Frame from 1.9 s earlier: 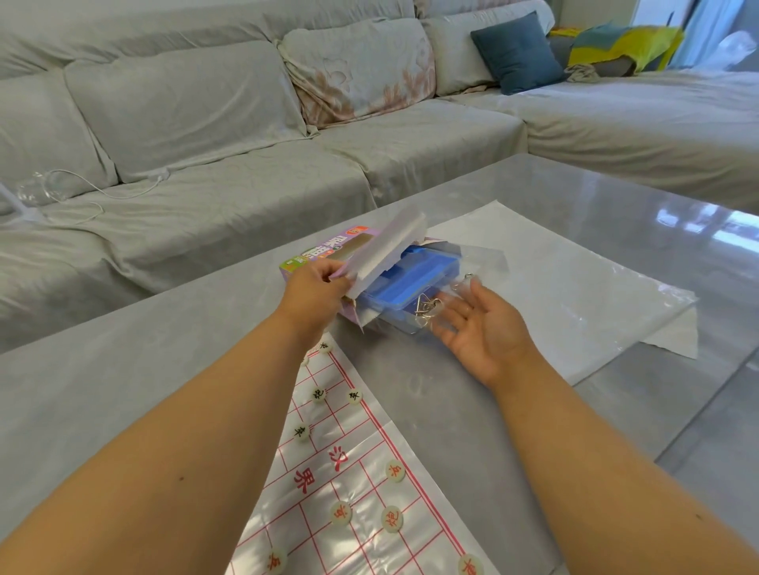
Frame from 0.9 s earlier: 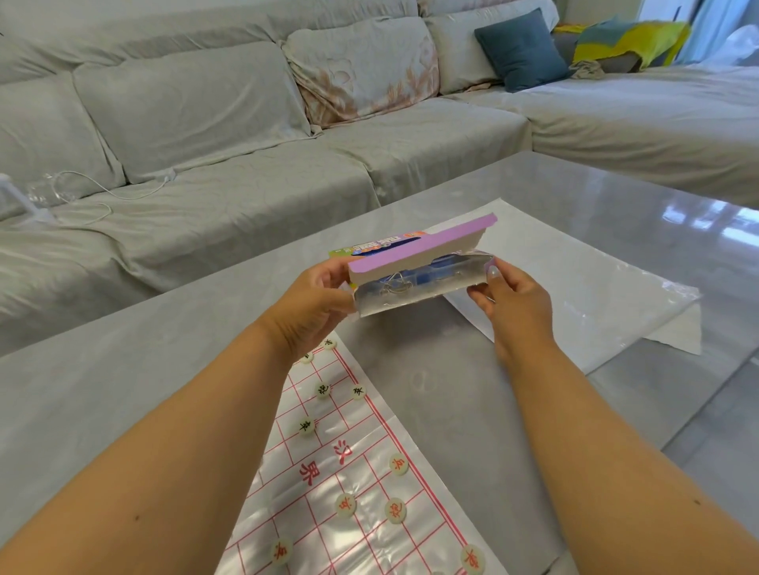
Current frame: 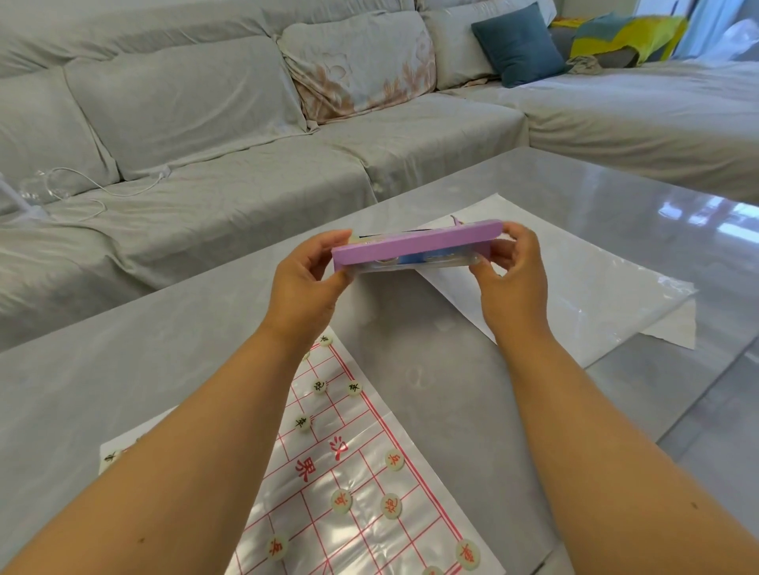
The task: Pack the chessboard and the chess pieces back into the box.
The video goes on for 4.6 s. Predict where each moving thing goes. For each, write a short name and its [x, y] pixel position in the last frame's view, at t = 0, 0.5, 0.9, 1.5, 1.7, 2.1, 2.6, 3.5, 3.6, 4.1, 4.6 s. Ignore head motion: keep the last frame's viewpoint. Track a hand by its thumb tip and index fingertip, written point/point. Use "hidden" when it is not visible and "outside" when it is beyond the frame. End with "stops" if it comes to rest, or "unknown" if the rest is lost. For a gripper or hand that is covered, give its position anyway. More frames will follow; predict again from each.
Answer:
purple chess box: [413, 247] [407, 239] [405, 241] [409, 240] [411, 234] [414, 234] [418, 225] [434, 234] [402, 227] [270, 277] [260, 282]
left hand: [356, 264]/[351, 233] [357, 254]/[350, 220] [351, 259]/[350, 224] [349, 251]/[351, 215] [347, 228]/[350, 194] [340, 181]/[347, 156] [343, 166]/[357, 145] [355, 241]/[338, 216] [287, 245]/[265, 243] [192, 309]/[204, 309] [196, 327]/[203, 338]
right hand: [472, 246]/[494, 219] [476, 242]/[488, 207] [472, 250]/[480, 225] [480, 239]/[490, 212] [486, 217]/[494, 189] [497, 156]/[501, 136] [477, 152]/[480, 139] [459, 213]/[473, 214] [455, 214]/[456, 211] [337, 238]/[335, 261] [331, 259]/[341, 269]

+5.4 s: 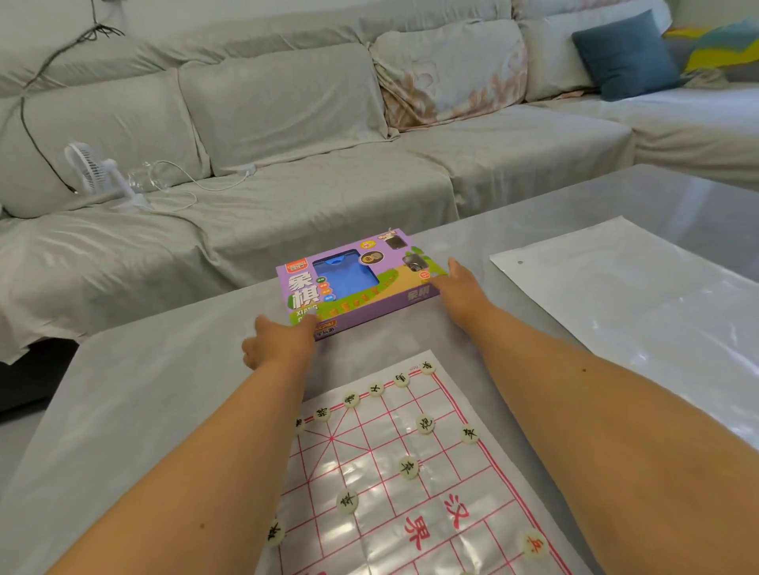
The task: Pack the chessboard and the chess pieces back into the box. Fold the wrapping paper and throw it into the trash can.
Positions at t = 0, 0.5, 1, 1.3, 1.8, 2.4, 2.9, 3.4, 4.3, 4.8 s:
glossy white wrapping sheet: [640, 306] [640, 306] [602, 338] [545, 366] [537, 305] [477, 301] [435, 251] [422, 221] [396, 301] [389, 298]
left hand: [310, 311]/[270, 320] [444, 310]/[445, 321] [524, 309]/[498, 303] [551, 344]/[530, 316] [600, 232]/[653, 137] [421, 269]/[411, 198] [300, 222]/[253, 237] [346, 180]/[363, 203] [296, 344]/[286, 249] [282, 302]/[272, 320]
right hand: [434, 273]/[444, 264] [615, 348]/[636, 347] [597, 344]/[600, 357] [639, 325]/[646, 349] outside [743, 251]/[712, 186] outside/[747, 100] outside [515, 316]/[491, 237] [517, 269]/[516, 279]

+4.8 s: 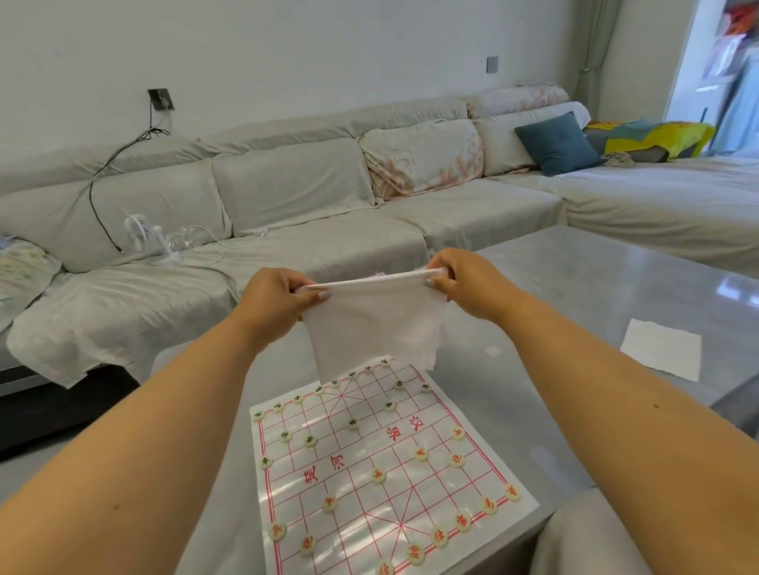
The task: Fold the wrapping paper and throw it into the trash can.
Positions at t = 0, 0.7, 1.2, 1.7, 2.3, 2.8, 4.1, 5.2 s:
glossy white wrapping sheet: [377, 320] [369, 293] [361, 311] [366, 319] [372, 334] [361, 315] [371, 322] [535, 344]
left hand: [330, 290]/[325, 299] [351, 296]/[353, 299] [345, 311]/[332, 312] [345, 335]/[343, 297] [339, 342]/[328, 334] [359, 326]/[358, 321] [357, 321]/[349, 328] [529, 342]/[502, 317]
right hand: [426, 278]/[427, 283] [437, 245]/[414, 282] [377, 302]/[415, 235] [393, 328]/[386, 288] [391, 310]/[396, 302] [399, 258]/[361, 306] [380, 316]/[379, 311] [548, 324]/[556, 329]

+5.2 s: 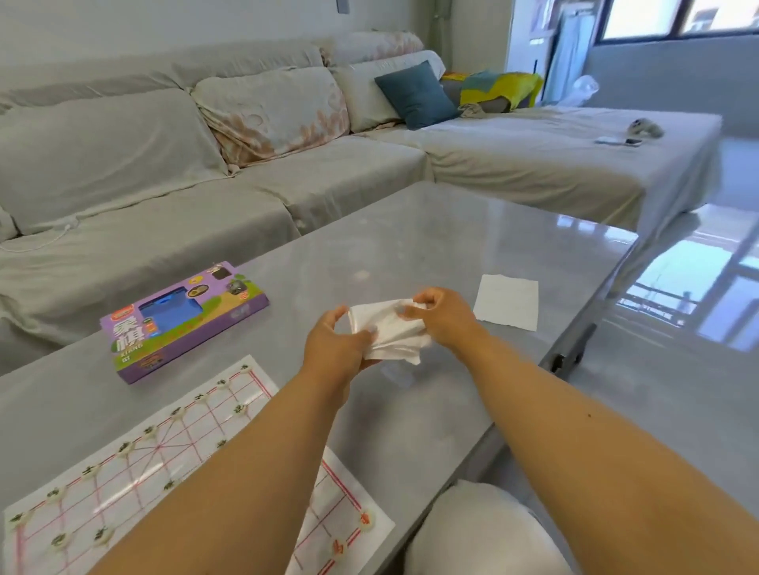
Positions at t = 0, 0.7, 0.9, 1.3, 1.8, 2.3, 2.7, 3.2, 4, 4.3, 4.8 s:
glossy white wrapping sheet: [387, 330] [358, 344] [312, 363] [210, 443] outside outside hidden hidden hidden hidden hidden
white paper tissue: [508, 301] [376, 264] [293, 333] [179, 429] outside hidden hidden hidden hidden hidden hidden
left hand: [376, 331]/[349, 305] [343, 345]/[341, 343] [296, 357]/[299, 354] [176, 404]/[200, 405] outside unknown
right hand: [397, 304]/[408, 307] [380, 277]/[394, 285] [308, 313]/[317, 335] [194, 425]/[203, 411] outside outside unknown

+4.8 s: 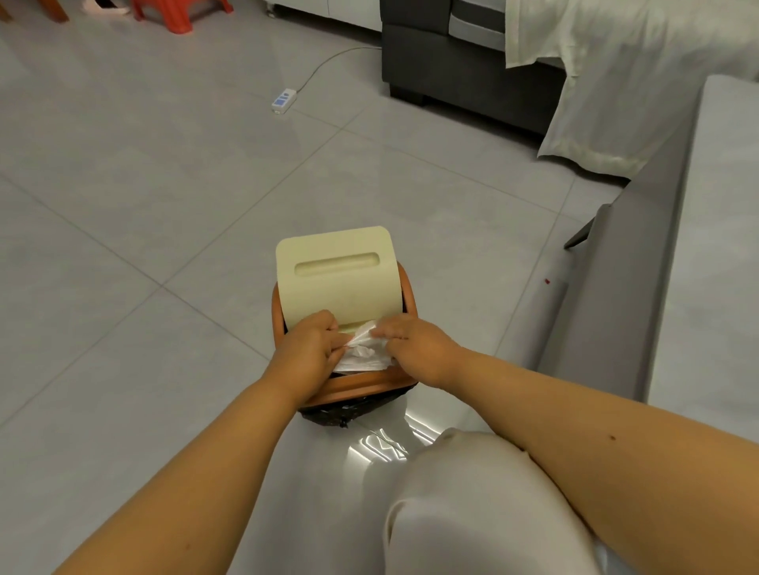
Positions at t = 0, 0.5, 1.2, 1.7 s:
cream trash can swing lid: [339, 282] [341, 291] [351, 329] [349, 315]
left hand: [346, 344]/[339, 347] [361, 348]/[376, 361] [354, 282]/[357, 266] [373, 296]/[357, 267]
right hand: [385, 339]/[370, 332] [391, 355]/[383, 346] [388, 300]/[373, 275] [382, 294]/[380, 272]

